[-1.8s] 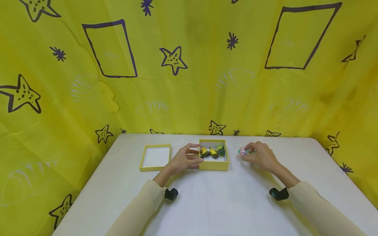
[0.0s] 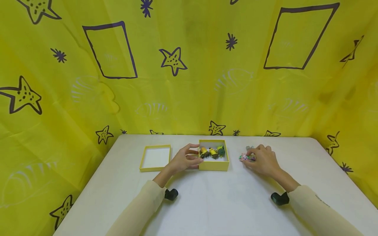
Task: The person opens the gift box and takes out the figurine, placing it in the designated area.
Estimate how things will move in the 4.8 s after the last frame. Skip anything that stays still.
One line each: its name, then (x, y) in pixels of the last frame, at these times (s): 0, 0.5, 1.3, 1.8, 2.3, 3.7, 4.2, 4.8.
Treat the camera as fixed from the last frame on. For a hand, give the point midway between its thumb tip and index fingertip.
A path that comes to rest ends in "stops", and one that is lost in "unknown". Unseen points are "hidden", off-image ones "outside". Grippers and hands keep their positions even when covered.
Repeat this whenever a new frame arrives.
right hand: (247, 160) (248, 160) (247, 158) (243, 154) (236, 145) (215, 143) (208, 150) (206, 153)

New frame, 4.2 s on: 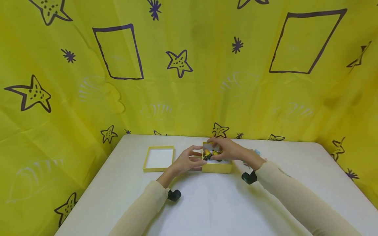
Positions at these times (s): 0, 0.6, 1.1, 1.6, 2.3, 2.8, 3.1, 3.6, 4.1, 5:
yellow and orange toy truck: (207, 155) (207, 155) (207, 155) (209, 155) (209, 156) (210, 153) (209, 152) (212, 149) (217, 139) (221, 136)
right hand: (212, 152) (210, 154) (209, 156) (210, 157) (211, 157) (211, 156) (211, 154) (216, 150) (221, 140) (225, 138)

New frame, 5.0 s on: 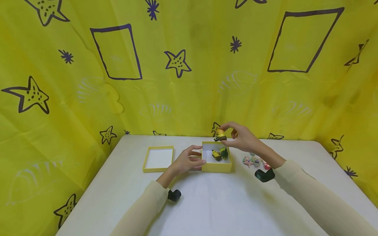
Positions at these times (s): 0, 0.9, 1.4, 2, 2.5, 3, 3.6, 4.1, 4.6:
yellow and orange toy truck: (220, 135) (242, 148) (258, 158) (269, 169) (273, 175) stops
right hand: (224, 137) (246, 150) (262, 160) (274, 170) (276, 176) stops

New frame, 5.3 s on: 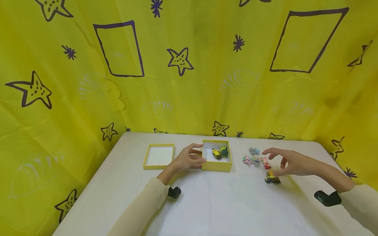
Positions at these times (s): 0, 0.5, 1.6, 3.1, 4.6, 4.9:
right hand: (270, 164) (253, 153) (224, 142) (216, 158) stops

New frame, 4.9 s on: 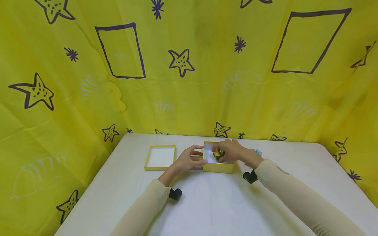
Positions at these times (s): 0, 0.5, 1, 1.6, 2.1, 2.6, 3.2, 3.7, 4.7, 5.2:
yellow and black toy truck: (218, 154) (217, 150) (217, 145) (219, 146) (229, 149) (239, 154) (250, 162) (257, 170) (261, 174) (262, 174)
right hand: (218, 158) (218, 152) (218, 147) (221, 149) (232, 152) (241, 157) (252, 165) (259, 171) (263, 176) (263, 176)

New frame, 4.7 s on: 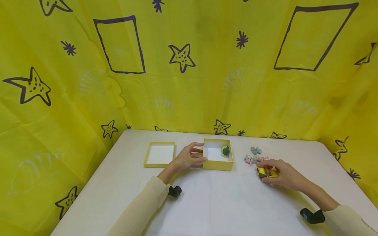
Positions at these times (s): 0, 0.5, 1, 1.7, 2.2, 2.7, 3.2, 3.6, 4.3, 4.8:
right hand: (263, 174) (263, 175) (263, 175) (262, 174) (263, 170) (259, 163) (250, 154) (240, 147) (226, 144) (224, 149)

